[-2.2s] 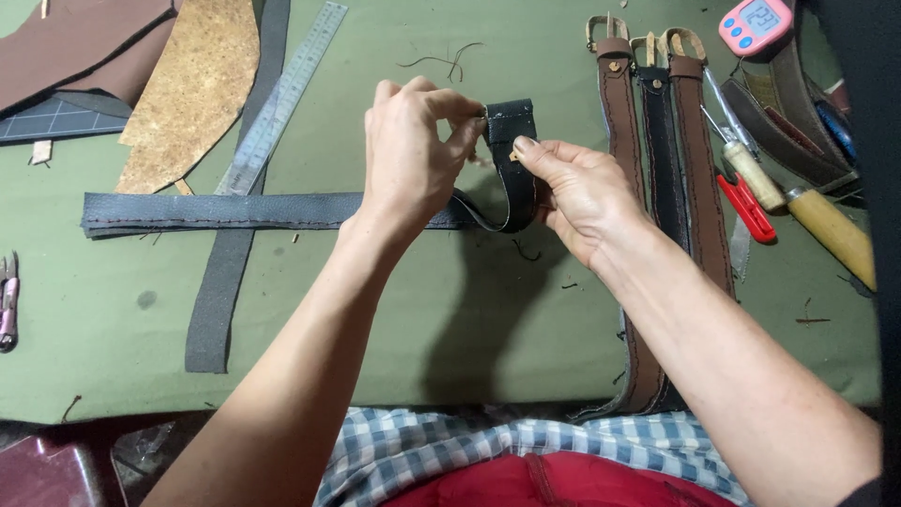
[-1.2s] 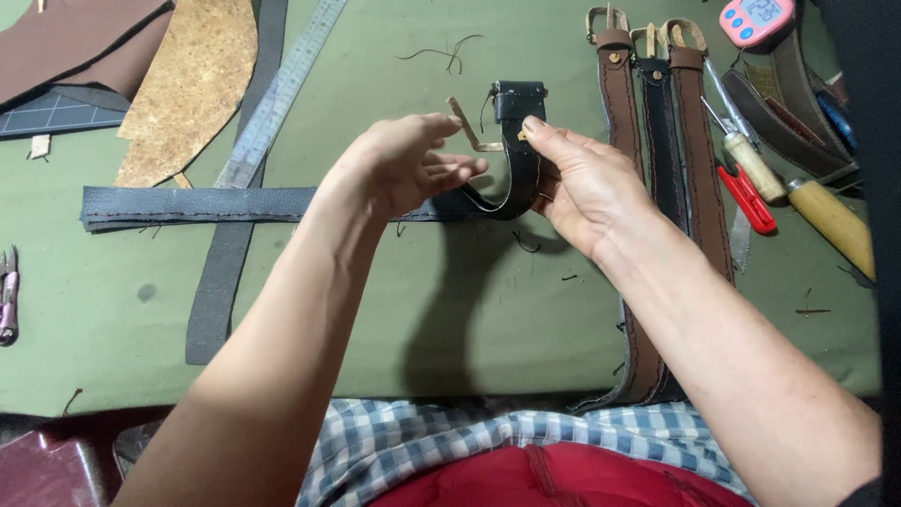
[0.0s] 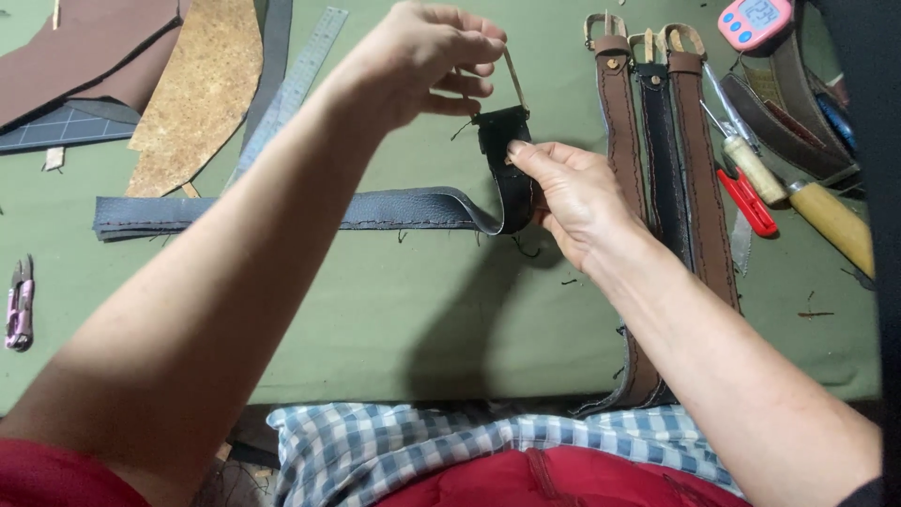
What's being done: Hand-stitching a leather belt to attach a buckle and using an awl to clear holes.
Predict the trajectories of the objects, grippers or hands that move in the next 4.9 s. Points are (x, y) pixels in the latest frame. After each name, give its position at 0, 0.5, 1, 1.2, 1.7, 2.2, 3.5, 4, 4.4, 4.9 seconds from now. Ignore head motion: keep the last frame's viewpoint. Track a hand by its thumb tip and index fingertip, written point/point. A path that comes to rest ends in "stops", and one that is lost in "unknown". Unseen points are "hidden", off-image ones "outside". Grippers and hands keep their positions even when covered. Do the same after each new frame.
left hand: (500, 48)/(498, 47) (477, 42)/(487, 60) (505, 101)/(511, 93) (511, 109)/(511, 100) (510, 107)/(510, 106) (507, 105)/(513, 108) (512, 110)/(511, 120) (481, 78)/(513, 119) (483, 76)/(516, 117) (477, 73)/(517, 110)
right hand: (508, 146)/(518, 158) (506, 147)/(511, 158) (504, 150)/(509, 163) (505, 151)/(510, 165) (502, 152)/(507, 164) (505, 154)/(508, 164) (499, 168)/(507, 177) stops

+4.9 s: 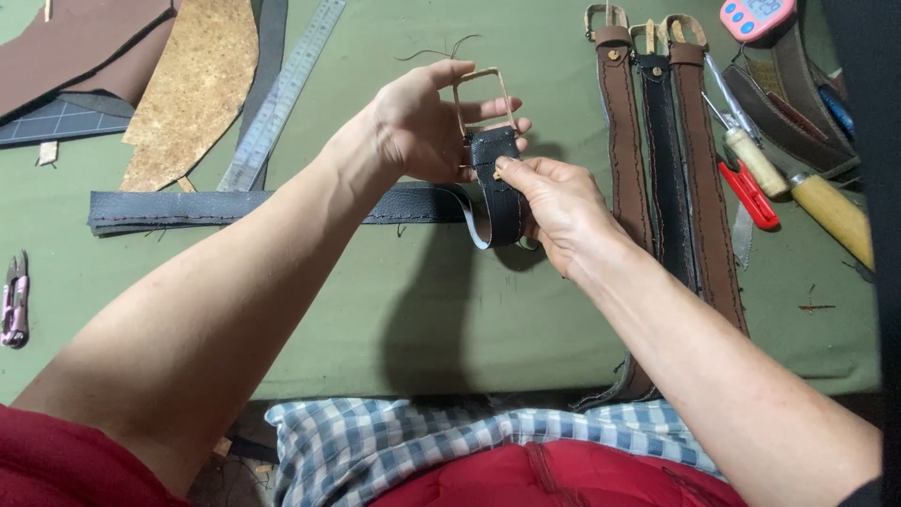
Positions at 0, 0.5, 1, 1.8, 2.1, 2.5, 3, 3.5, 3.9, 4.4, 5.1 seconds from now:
black leather belt with buckle: (443, 206) (444, 205) (444, 204) (448, 201) (447, 203) (480, 205) (489, 207) (482, 208) (475, 207) (464, 208) (460, 211)
left hand: (475, 67)/(516, 105) (475, 72)/(519, 107) (452, 51)/(508, 111) (464, 83)/(484, 107) (469, 89)/(463, 94) (479, 153)/(483, 151) (493, 175)/(491, 166) (473, 157)/(476, 151) (466, 157)/(467, 183) (478, 153)/(471, 171) (479, 161)/(472, 180)
right hand: (498, 159)/(503, 173) (499, 159)/(504, 173) (504, 157)/(494, 161) (496, 150)/(494, 159) (490, 158)/(492, 165) (491, 155)/(499, 166) (496, 157)/(500, 169) (491, 168)/(497, 172) (502, 159)/(498, 160) (498, 169)/(500, 164) (526, 138)/(513, 136)

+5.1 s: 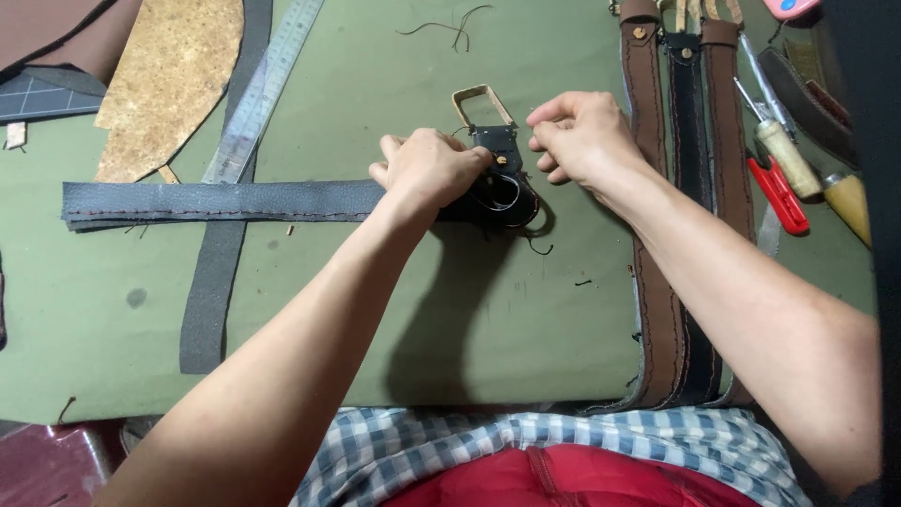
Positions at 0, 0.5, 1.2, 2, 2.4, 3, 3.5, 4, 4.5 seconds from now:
black leather belt with buckle: (467, 208) (444, 202) stops
short piece of dark thread: (434, 24) (434, 24) (434, 24) (434, 24) (434, 24) (433, 24) (428, 32) outside hidden
left hand: (490, 155)/(481, 175) (459, 128)/(446, 134) (433, 131)/(441, 135) (373, 39)/(378, 5) (368, 39)/(383, 42) (391, 38)/(399, 29) (386, 26)/(392, 34) (540, 21)/outside (529, 49)/(534, 77)
right hand: (542, 129)/(528, 126) (540, 135)/(529, 129) (574, 126)/(563, 118) (560, 129)/(544, 126) (558, 130)/(543, 126) (551, 129)/(541, 126) (554, 130)/(539, 127) (548, 27)/(555, 18) (558, 60)/(571, 63)

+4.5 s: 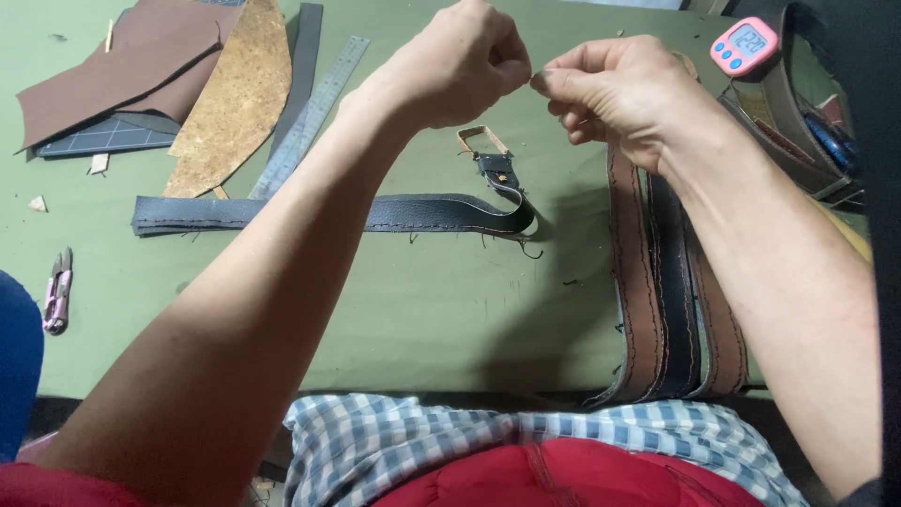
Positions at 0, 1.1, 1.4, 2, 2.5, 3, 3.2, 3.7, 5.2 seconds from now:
short piece of dark thread: hidden (541, 115) (538, 132) (518, 145) hidden hidden hidden hidden hidden
left hand: (512, 69)/(517, 90) (524, 44)/(516, 66) (513, 82)/(506, 111) (495, 92)/(499, 119) (471, 124)/(478, 123) (467, 142)/(451, 148) (479, 132)/(449, 148) (496, 140)/(456, 153) (495, 140)/(447, 150)
right hand: (534, 80)/(545, 82) (537, 64)/(542, 68) (538, 88)/(543, 89) (514, 102)/(520, 108) (554, 142)/(555, 142) (531, 162)/(534, 160) (519, 166)/(525, 166) stops

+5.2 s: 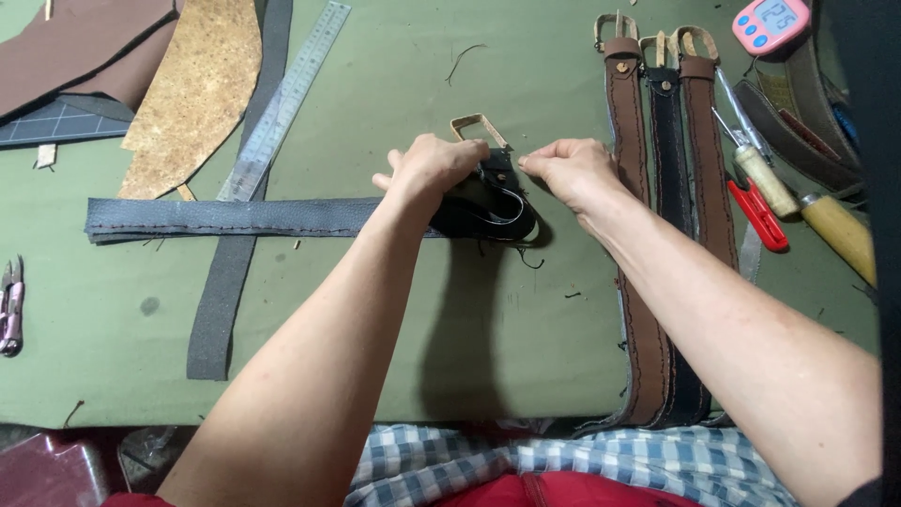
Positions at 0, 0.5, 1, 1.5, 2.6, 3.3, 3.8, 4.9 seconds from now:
black leather belt with buckle: (459, 218) (458, 218) (458, 219) (460, 217) (456, 218) (503, 233) stops
short piece of dark thread: hidden hidden hidden hidden hidden (561, 52) (577, 104) hidden
left hand: (495, 142)/(439, 146) (497, 146)/(445, 152) (497, 148)/(446, 158) (503, 147)/(454, 158) (481, 156)/(464, 172) (579, 92)/(590, 86) (564, 128)/(559, 140) (585, 109)/(578, 111)
right hand: (520, 164)/(528, 164) (520, 163)/(529, 162) (520, 163)/(527, 162) (532, 158)/(536, 157) (516, 153)/(523, 155) (560, 61)/(568, 75) (611, 65)/(609, 73) (711, 98)/(708, 102)

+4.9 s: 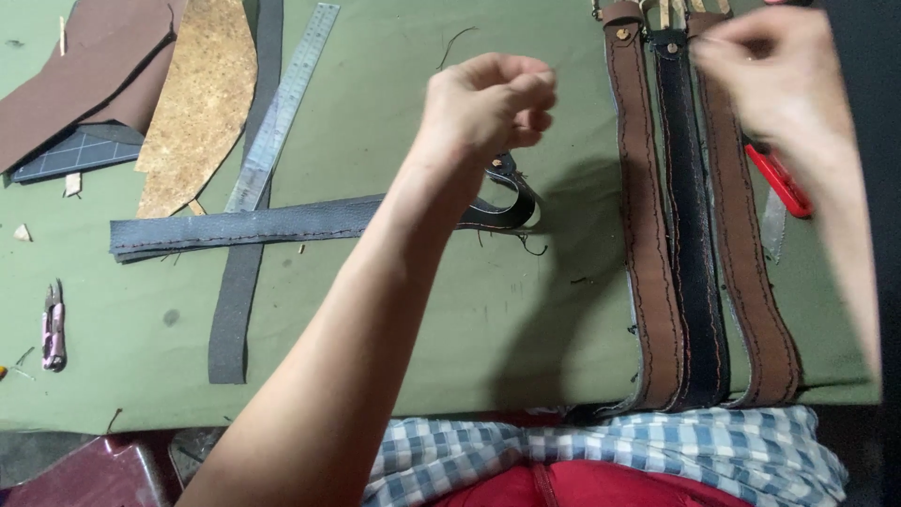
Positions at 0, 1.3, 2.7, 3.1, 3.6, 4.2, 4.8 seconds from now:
black leather belt with buckle: (479, 214) (434, 208) stops
awl with pale wooden handle: hidden (546, 174) (534, 159) (533, 158) (531, 160) (525, 165) (516, 172)
left hand: (552, 78)/(546, 81) (449, 125)/(459, 121) (467, 146)/(474, 133) (470, 146)/(471, 135) (466, 145)/(474, 135) (471, 138)/(467, 110) (471, 125)/(488, 130)
right hand: (700, 49)/(699, 54) (531, 136)/(523, 151) (508, 137)/(497, 133) (513, 138)/(495, 135) (509, 139)/(491, 128) (508, 139)/(495, 126) (503, 144)/(486, 125)

